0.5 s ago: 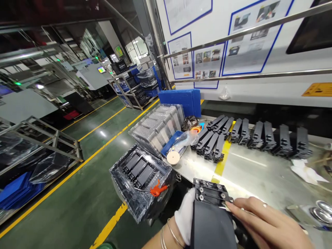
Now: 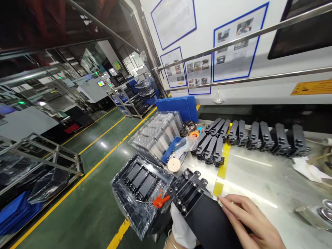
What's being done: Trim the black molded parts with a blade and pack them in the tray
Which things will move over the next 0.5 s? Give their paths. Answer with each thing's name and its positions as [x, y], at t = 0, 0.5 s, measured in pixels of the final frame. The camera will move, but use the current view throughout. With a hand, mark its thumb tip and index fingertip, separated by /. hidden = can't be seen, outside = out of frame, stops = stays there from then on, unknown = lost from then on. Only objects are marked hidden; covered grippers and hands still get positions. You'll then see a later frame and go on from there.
black molded plastic part: [210, 219] [207, 211]
thin metal trimming blade: [214, 198] [223, 191]
right hand: [230, 210]/[218, 202] [240, 205]/[227, 191]

